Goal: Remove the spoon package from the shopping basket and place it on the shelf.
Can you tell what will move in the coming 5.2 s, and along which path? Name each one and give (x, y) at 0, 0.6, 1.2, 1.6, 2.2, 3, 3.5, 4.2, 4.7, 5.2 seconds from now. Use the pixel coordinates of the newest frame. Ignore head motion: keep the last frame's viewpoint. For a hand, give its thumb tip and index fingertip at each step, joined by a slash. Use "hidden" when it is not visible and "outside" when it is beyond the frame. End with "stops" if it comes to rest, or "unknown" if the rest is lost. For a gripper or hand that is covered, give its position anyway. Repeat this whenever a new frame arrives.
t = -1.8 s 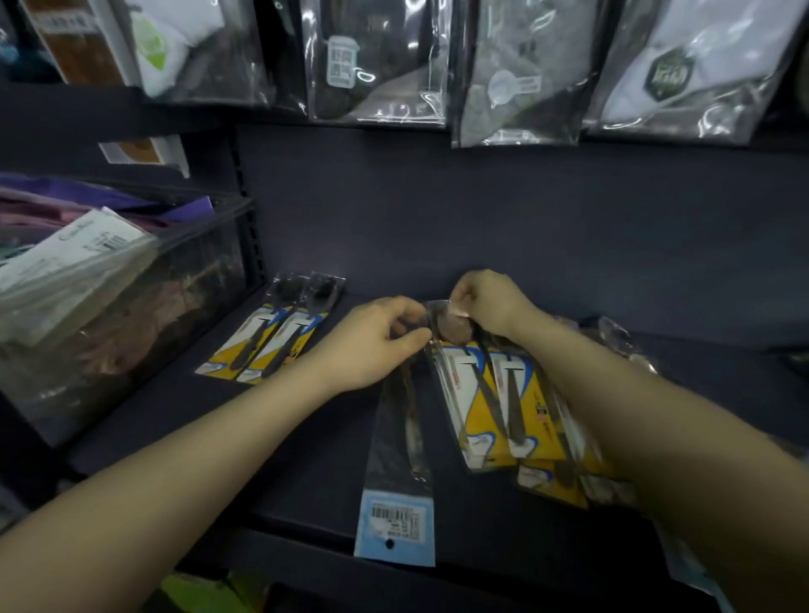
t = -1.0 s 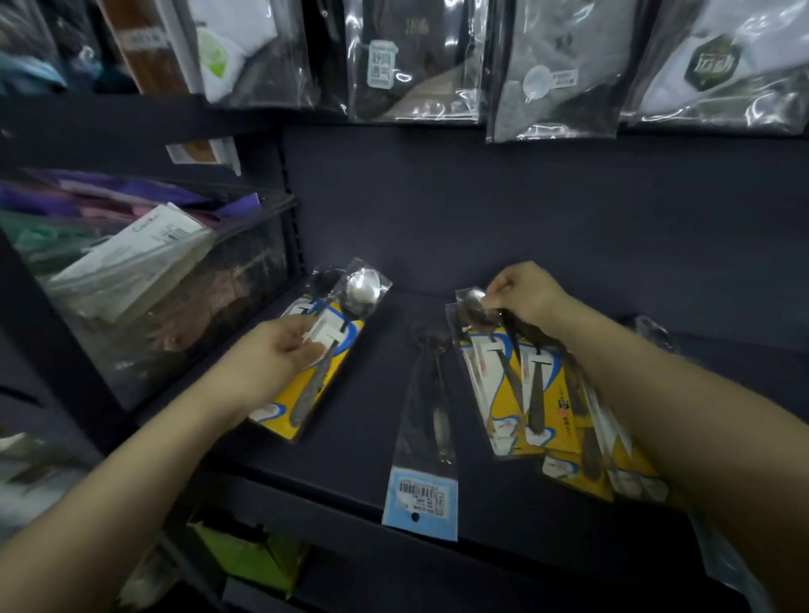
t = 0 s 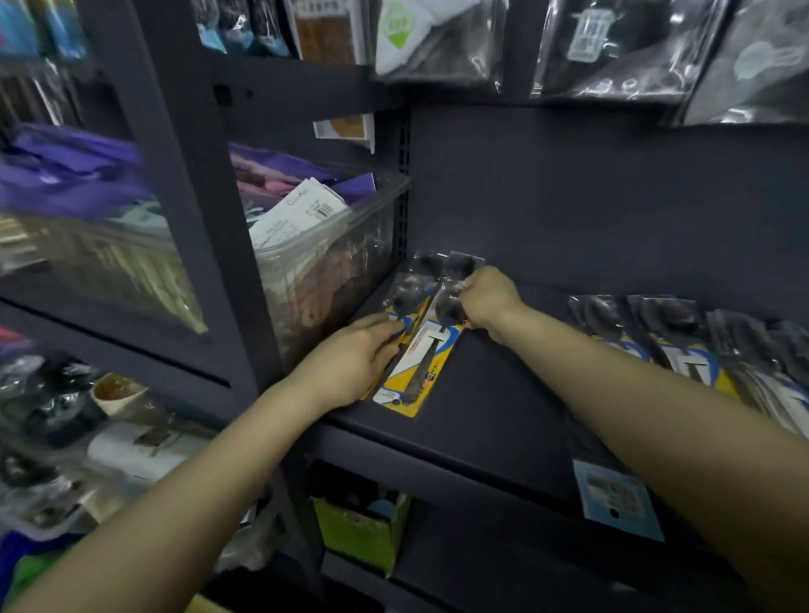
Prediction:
yellow-card spoon package: (394, 322) (379, 338) stops
yellow-card spoon package: hidden hidden (627, 379) (634, 335) (610, 310) (484, 322) (494, 315) (499, 284) stops
yellow-card spoon package: hidden hidden hidden hidden (731, 337) (624, 326) (571, 320) (476, 351) (466, 363) (469, 361)
left hand: (395, 343)/(402, 313) (440, 381)/(436, 331) (577, 410)/(569, 344) (628, 442)/(611, 350) (677, 335)/(693, 333) (480, 307)/(499, 304) (493, 354)/(503, 319) (436, 375)/(431, 320) (430, 375)/(438, 325) (457, 403)/(467, 342)
right hand: (472, 295)/(460, 296) (425, 352)/(436, 318) (588, 352)/(611, 338) (668, 281)/(690, 285) (684, 277)/(690, 265) (542, 244)/(524, 266) (586, 274)/(583, 273) (500, 314)/(502, 319) (468, 355)/(486, 323) (495, 306)/(496, 288)

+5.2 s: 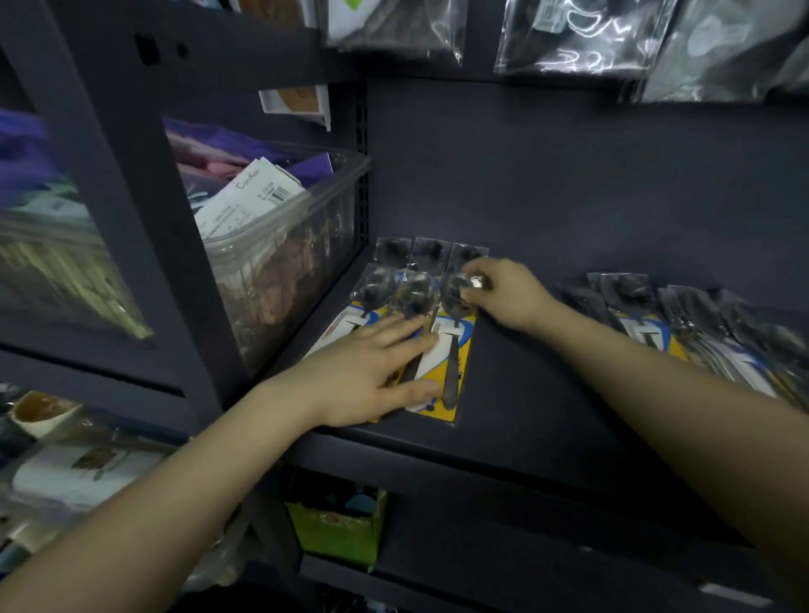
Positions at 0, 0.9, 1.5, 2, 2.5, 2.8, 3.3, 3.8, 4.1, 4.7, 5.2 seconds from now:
yellow-card spoon package: (446, 348) (434, 362) (463, 329) stops
yellow-card spoon package: hidden hidden (742, 386) outside (615, 331) (571, 339) (510, 385) (493, 375) (484, 380) (488, 375) (491, 373)
yellow-card spoon package: hidden hidden hidden (787, 405) (755, 378) (740, 348) (551, 305) (495, 278) (499, 269) stops
left hand: (437, 392)/(440, 328) (435, 367)/(445, 326) (649, 326)/(642, 313) (774, 290)/(746, 285) (584, 314)/(576, 311) (548, 311)/(525, 317) (484, 332)/(485, 308) (489, 343)/(467, 332) (482, 415)/(479, 358) (486, 445)/(495, 358) (484, 435)/(495, 357)
right hand: (464, 290)/(464, 271) (456, 264)/(470, 288) (682, 310)/(685, 305) (780, 189)/(801, 197) (679, 301)/(703, 297) (704, 253)/(706, 270) (565, 224)/(559, 237) (521, 259)/(512, 262) (496, 306)/(503, 312) (514, 326)/(495, 284) (498, 292)/(500, 291)

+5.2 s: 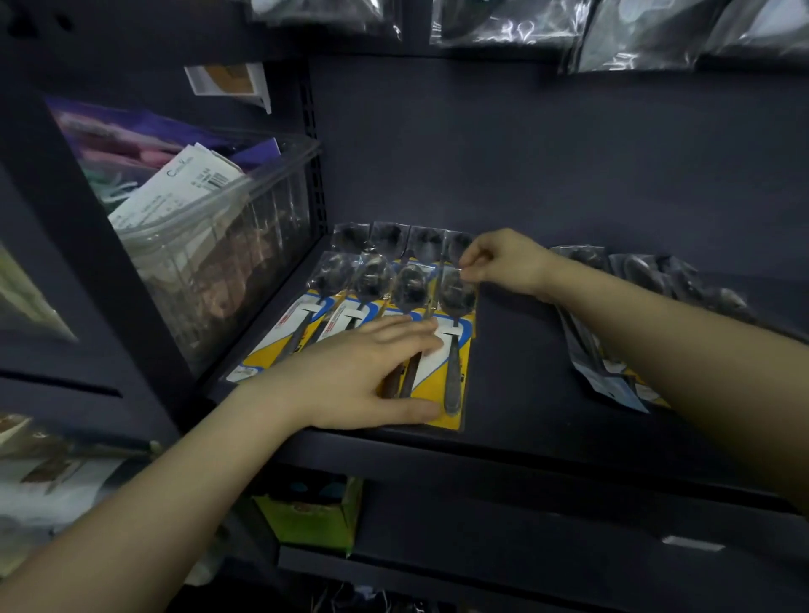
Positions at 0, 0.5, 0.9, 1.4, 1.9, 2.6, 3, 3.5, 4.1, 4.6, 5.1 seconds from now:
yellow-card spoon package: (445, 351) (468, 312) stops
yellow-card spoon package: hidden (727, 368) (727, 340) outside (765, 296) (523, 343) (520, 345) (530, 354) (507, 357) (498, 357) (494, 365)
yellow-card spoon package: hidden hidden hidden (716, 398) (693, 344) (530, 261) (507, 259) (494, 255) stops
yellow-card spoon package: hidden hidden hidden hidden hidden hidden hidden hidden hidden (694, 330) (685, 348)
left hand: (436, 412)/(451, 336) (493, 399)/(493, 342) (611, 319)/(566, 297) (745, 258)/(695, 248) (634, 292)/(606, 263) (460, 296)/(465, 278) (484, 301)/(482, 276) (536, 338)/(507, 323) (505, 430)/(501, 345) (501, 419)/(494, 358) (631, 367)/(608, 313)
right hand: (457, 273)/(459, 271) (596, 254)/(588, 250) (647, 259)/(653, 265) (750, 170)/(737, 194) (648, 281)/(654, 282) (552, 185)/(563, 191) (534, 230)/(536, 236) (547, 291)/(539, 258) (493, 273)/(504, 253) (490, 298)/(507, 268) (644, 295)/(670, 274)

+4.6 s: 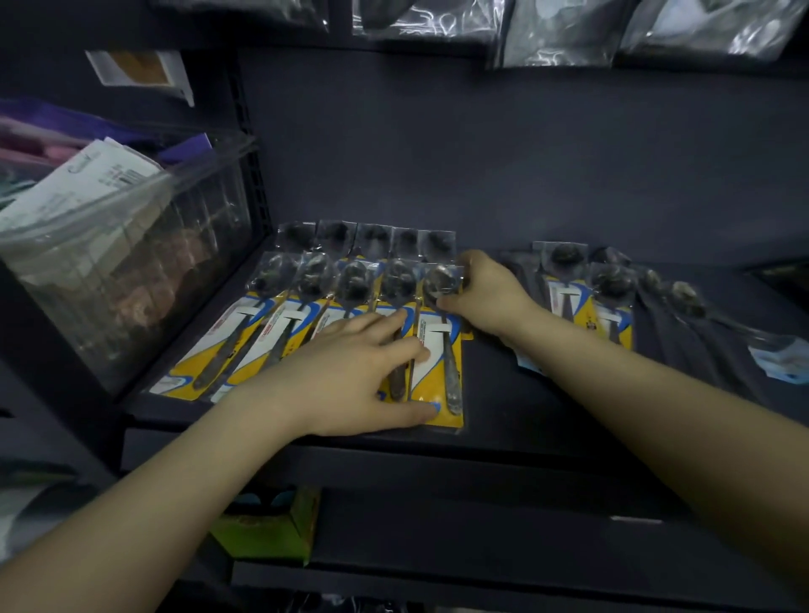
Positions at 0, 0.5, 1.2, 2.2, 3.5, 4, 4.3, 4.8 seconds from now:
yellow-card spoon package: (439, 351) (436, 360) (436, 360) (436, 360) (436, 360) (441, 342) (439, 345) (438, 324)
yellow-card spoon package: (613, 316) (613, 334) (750, 274) (601, 370) (504, 329) (491, 331) (495, 369) (481, 355)
yellow-card spoon package: (569, 291) (569, 291) (569, 291) (621, 292) (477, 249) stops
left hand: (435, 414)/(436, 353) (558, 355)/(541, 303) (644, 355)/(619, 304) (537, 329)/(506, 293) (503, 356)/(491, 309) (482, 400)/(472, 314) (475, 401)/(489, 320) (476, 402)/(468, 306)
right hand: (435, 293)/(453, 263) (582, 285)/(606, 263) (704, 179)/(712, 186) (604, 223)/(618, 227) (480, 258)/(485, 261) (464, 366)/(477, 288) (479, 404)/(473, 315) (470, 320)/(477, 297)

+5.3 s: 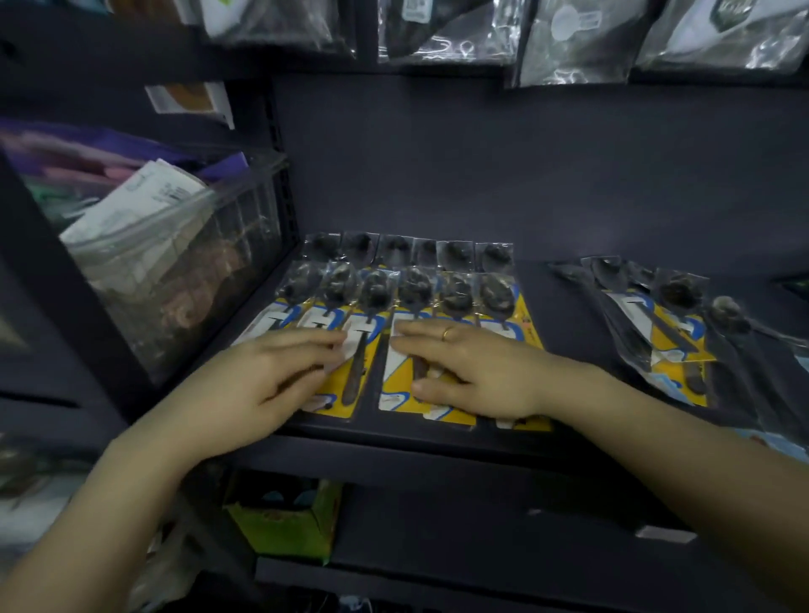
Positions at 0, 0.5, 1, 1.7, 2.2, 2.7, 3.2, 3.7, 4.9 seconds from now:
yellow-card spoon package: (508, 331) (508, 331) (508, 331) (505, 370) (510, 322) stops
yellow-card spoon package: (679, 322) (679, 322) (679, 322) (679, 322) (684, 325) (752, 293) (650, 316) (605, 341) (571, 354)
yellow-card spoon package: (638, 316) (638, 316) (638, 316) (638, 316) (638, 316) (638, 316) (605, 319) (668, 267) (601, 329)
left hand: (339, 372)/(351, 357) (325, 403)/(342, 342) (313, 414)/(332, 345) (488, 430)/(478, 371) (622, 331)/(585, 300) (742, 266)/(712, 261) (606, 297)/(624, 296) (566, 313)/(579, 301) (556, 338)/(567, 312)
right hand: (401, 387)/(387, 335) (378, 397)/(369, 334) (433, 398)/(419, 315) (465, 341)/(467, 282) (641, 289)/(656, 289) (754, 196)/(782, 207) (595, 294)/(595, 274) (651, 179)/(668, 173) (550, 237)/(545, 264)

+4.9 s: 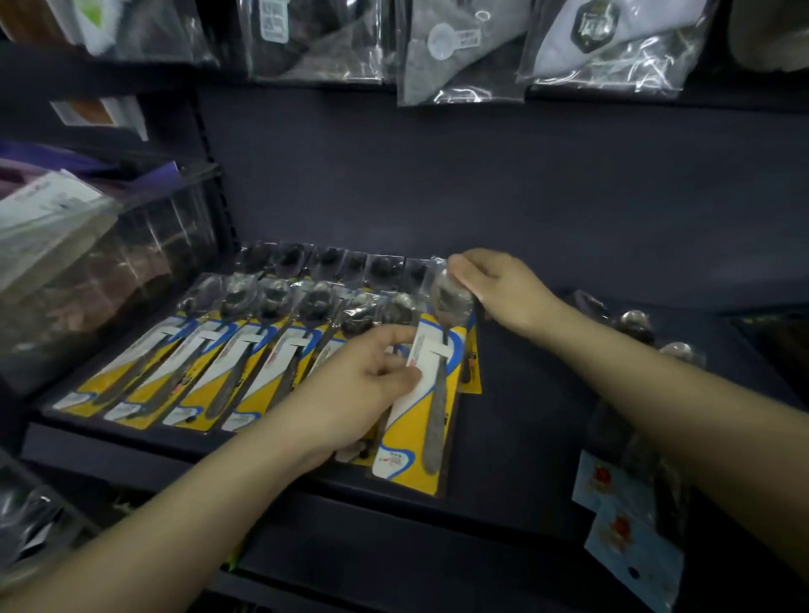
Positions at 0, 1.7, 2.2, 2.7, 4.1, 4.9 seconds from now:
yellow-card spoon package: (427, 386) (442, 393) (436, 396) (430, 393) (422, 448) (422, 448)
yellow-card spoon package: (469, 360) (456, 280) stops
clear spoon package with blue tag: hidden hidden hidden hidden (664, 230) (545, 393)
clear spoon package with blue tag: (724, 404) (724, 404) (724, 404) (724, 404) (724, 404) (587, 313)
left hand: (419, 367)/(438, 340) (412, 483)/(461, 406) (405, 455)/(453, 393) (433, 449)/(469, 391) (584, 302)/(600, 303) (502, 333)/(520, 353)
right hand: (450, 259)/(449, 285) (420, 288)/(452, 308) (471, 333)/(463, 346) (456, 296)/(463, 302) (675, 251)/(658, 266) (576, 316)/(583, 300)

